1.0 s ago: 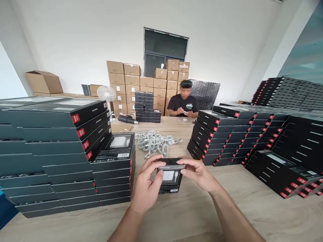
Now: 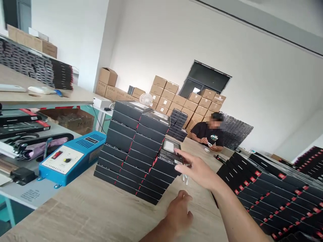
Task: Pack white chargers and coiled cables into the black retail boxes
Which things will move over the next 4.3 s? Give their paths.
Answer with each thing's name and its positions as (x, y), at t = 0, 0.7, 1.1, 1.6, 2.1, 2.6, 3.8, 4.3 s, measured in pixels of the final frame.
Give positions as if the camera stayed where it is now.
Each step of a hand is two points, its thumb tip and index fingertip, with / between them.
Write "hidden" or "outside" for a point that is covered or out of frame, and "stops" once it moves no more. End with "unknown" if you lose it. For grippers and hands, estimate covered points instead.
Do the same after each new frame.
coiled white cable: hidden hidden hidden hidden hidden (199, 178) (208, 195) (202, 195)
right hand: (177, 169)/(175, 150) (173, 167)/(174, 149) (191, 174)/(195, 157) outside/(309, 231) (197, 179)/(197, 178) (209, 188)/(204, 186) (216, 190)/(208, 187) (213, 192)/(205, 184)

